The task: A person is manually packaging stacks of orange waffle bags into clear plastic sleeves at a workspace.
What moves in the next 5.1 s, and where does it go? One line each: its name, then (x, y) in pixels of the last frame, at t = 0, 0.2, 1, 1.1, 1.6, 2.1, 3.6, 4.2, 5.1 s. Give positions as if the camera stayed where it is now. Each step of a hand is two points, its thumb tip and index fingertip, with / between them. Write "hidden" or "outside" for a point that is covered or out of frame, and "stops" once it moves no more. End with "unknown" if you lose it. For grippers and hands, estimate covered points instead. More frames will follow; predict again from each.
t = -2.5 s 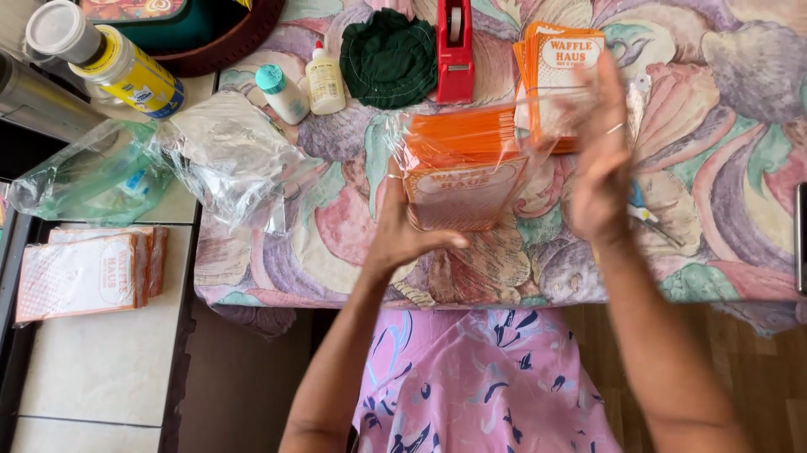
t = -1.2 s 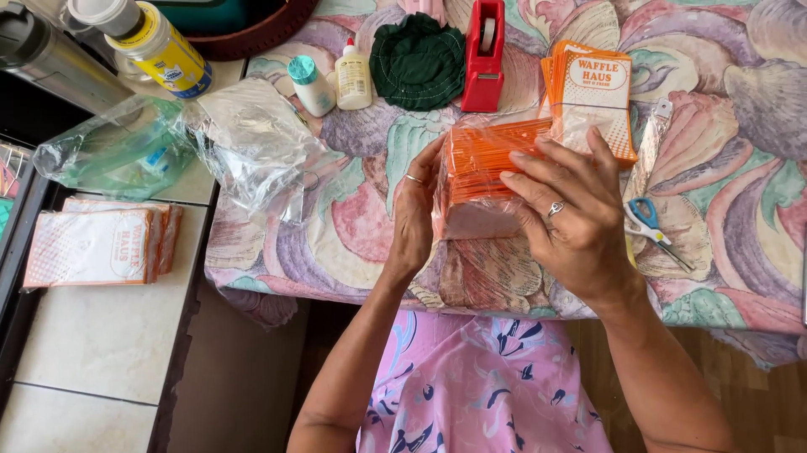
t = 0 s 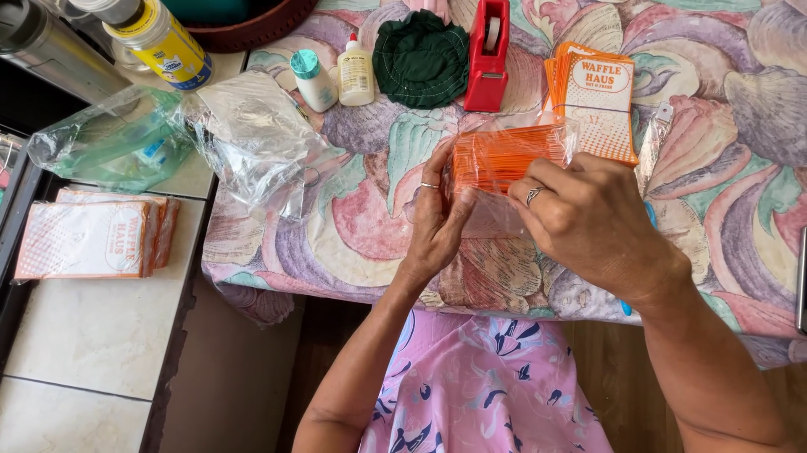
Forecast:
stack of orange waffle bags in clear plastic sleeve: (504, 174) (507, 174) (511, 171) (511, 171) (510, 173) (508, 184) (528, 171) (493, 191) (488, 197)
left hand: (464, 191)/(452, 142) (441, 195)/(449, 146) (443, 205)/(461, 144) (442, 205)/(461, 143) (485, 236)/(462, 144) (490, 210)/(477, 151) (494, 141)/(493, 136) (453, 203)/(429, 168) (447, 182)/(438, 158)
right hand: (520, 186)/(536, 206) (517, 184)/(532, 202) (477, 191)/(473, 206) (485, 187)/(473, 202) (512, 194)/(491, 204) (497, 256)/(511, 201) (500, 185)/(543, 77) (592, 176)/(598, 175) (554, 191)/(547, 184)

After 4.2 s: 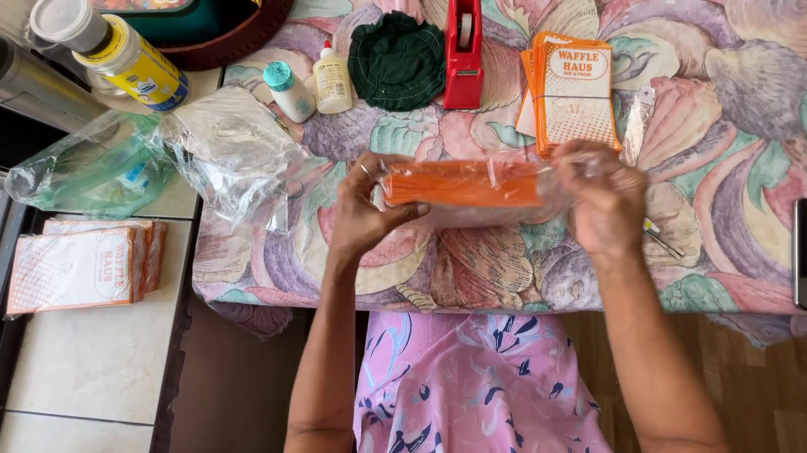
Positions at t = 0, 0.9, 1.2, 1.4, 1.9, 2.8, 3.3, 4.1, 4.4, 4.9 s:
stack of orange waffle bags in clear plastic sleeve: (467, 191) (464, 197) (465, 194) (470, 194) (477, 192) (528, 176) (525, 183) (539, 180) (526, 198) (492, 194)
left hand: (428, 207)/(400, 174) (420, 186)/(410, 162) (395, 178)/(399, 177) (405, 183)/(402, 171) (443, 199)/(421, 162) (452, 154)/(459, 146) (471, 163)/(480, 152) (503, 154)/(507, 147) (560, 179)/(545, 185) (433, 224)/(429, 176)
right hand: (566, 168)/(570, 167) (531, 186)/(523, 179) (560, 166)/(569, 166) (567, 175)/(584, 152) (546, 190)/(546, 148) (563, 206)/(611, 99) (547, 190)/(560, 118) (530, 189)/(574, 141) (520, 187)/(547, 134) (564, 186)/(583, 173)

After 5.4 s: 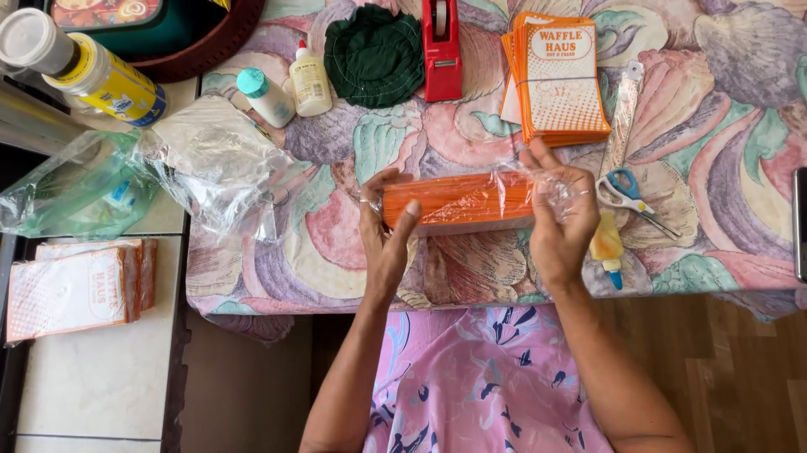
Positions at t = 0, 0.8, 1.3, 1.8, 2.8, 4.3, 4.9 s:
stack of orange waffle bags in clear plastic sleeve: (460, 201) (464, 202) (471, 195) (475, 196) (515, 196) (505, 226) (528, 183)
left hand: (419, 203)/(403, 175) (363, 185)/(385, 193) (408, 197)/(390, 156) (377, 163)/(385, 170) (467, 149)/(473, 151) (527, 244)/(458, 168) (495, 219)/(461, 192)
right hand: (533, 183)/(538, 177) (549, 175)/(555, 176) (564, 168)/(569, 174) (551, 154)/(568, 158) (561, 215)/(604, 131) (511, 168)/(528, 166) (566, 136)/(597, 105)

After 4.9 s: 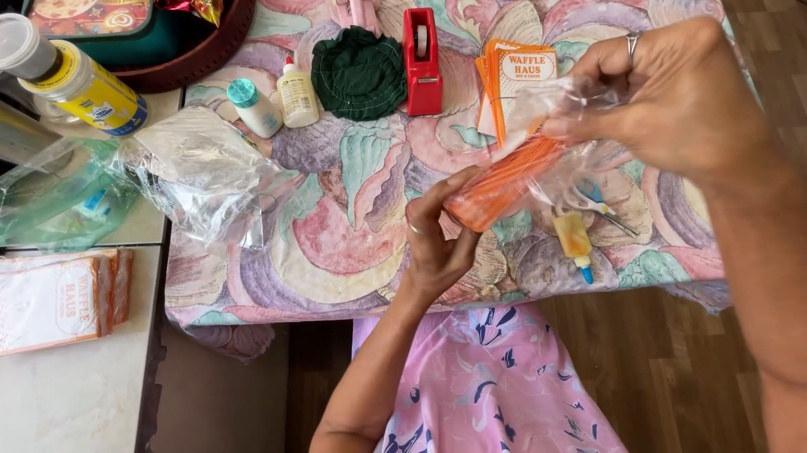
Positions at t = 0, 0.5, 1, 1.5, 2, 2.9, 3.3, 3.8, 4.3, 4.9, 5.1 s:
stack of orange waffle bags in clear plastic sleeve: (511, 176) (546, 298) (490, 215) (509, 209) (503, 219) (493, 222) (487, 225) (486, 223) (503, 223) (496, 230) (488, 226)
left hand: (482, 211)/(453, 185) (504, 227)/(508, 222) (441, 252)/(472, 215) (536, 237)/(514, 175) (471, 236)/(473, 196) (462, 230)/(471, 194) (455, 220)/(469, 200) (464, 217)/(478, 194) (483, 210)/(492, 209) (489, 217)/(492, 203) (478, 230)/(469, 201)
right hand: (541, 135)/(566, 108) (587, 227)/(570, 219) (583, 225)/(567, 227) (534, 196)/(526, 178) (494, 206)/(482, 195) (510, 183)/(500, 205) (508, 181)/(501, 204) (518, 184)/(505, 200) (519, 214)/(508, 164) (503, 217)/(494, 206) (505, 206)/(496, 202)

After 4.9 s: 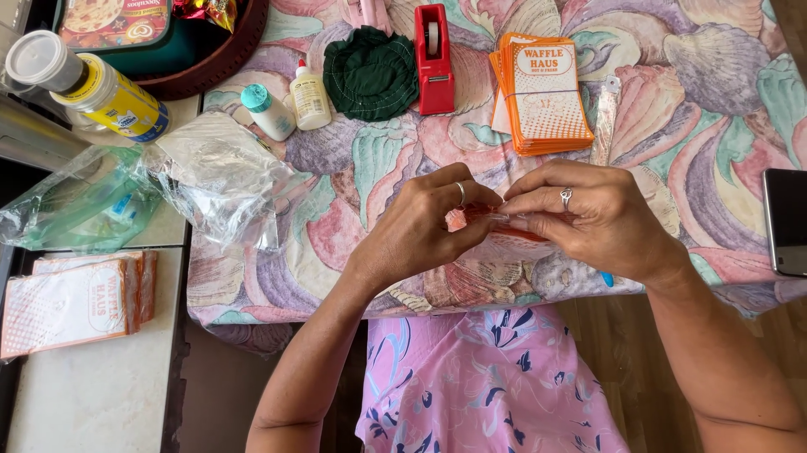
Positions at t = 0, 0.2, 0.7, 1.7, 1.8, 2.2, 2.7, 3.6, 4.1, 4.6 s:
stack of orange waffle bags in clear plastic sleeve: (504, 233) (496, 229) (490, 230) (511, 230) (471, 230) (465, 236) (471, 227) (491, 228) stops
left hand: (497, 220)/(500, 205) (485, 233)/(476, 203) (464, 226)/(470, 218) (513, 230)/(512, 182) (509, 221)/(512, 178) (506, 224)/(494, 211) (517, 224)/(515, 204) (544, 231)/(531, 191) (541, 231)/(529, 193) (556, 218)/(540, 202)
right hand: (512, 219)/(502, 208) (515, 207)/(505, 204) (515, 192)/(505, 206) (561, 187)/(565, 191) (567, 193)/(576, 193) (552, 200)/(544, 206) (564, 213)/(561, 220) (591, 222)/(580, 229) (583, 208)/(582, 201) (581, 199)/(588, 210)

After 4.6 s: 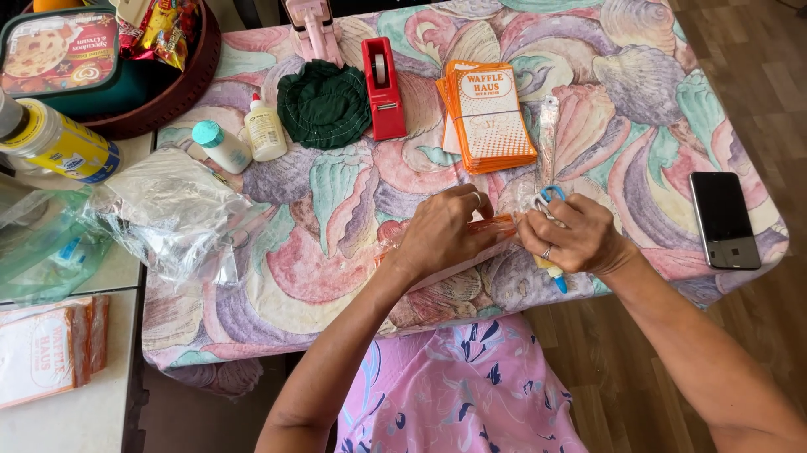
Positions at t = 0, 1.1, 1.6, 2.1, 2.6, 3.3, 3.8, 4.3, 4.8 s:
stack of orange waffle bags in clear plastic sleeve: (448, 247) (444, 248) (441, 247) (437, 251) (433, 256) (432, 258) (422, 261) (413, 272) (415, 252)
left hand: (501, 232)/(486, 218) (488, 221)/(488, 221) (489, 228)/(496, 228) (483, 227)/(488, 224) (484, 224)/(486, 214) (478, 223)/(473, 215) (463, 232)/(453, 238) (452, 240)/(443, 254) (459, 241)/(452, 245)
right hand: (521, 213)/(530, 222) (511, 214)/(512, 202) (499, 222)/(498, 210) (519, 215)/(516, 212) (498, 219)/(499, 223) (478, 225)/(483, 227) (469, 228)/(478, 228) (470, 242)/(478, 247) (473, 242)/(481, 244)

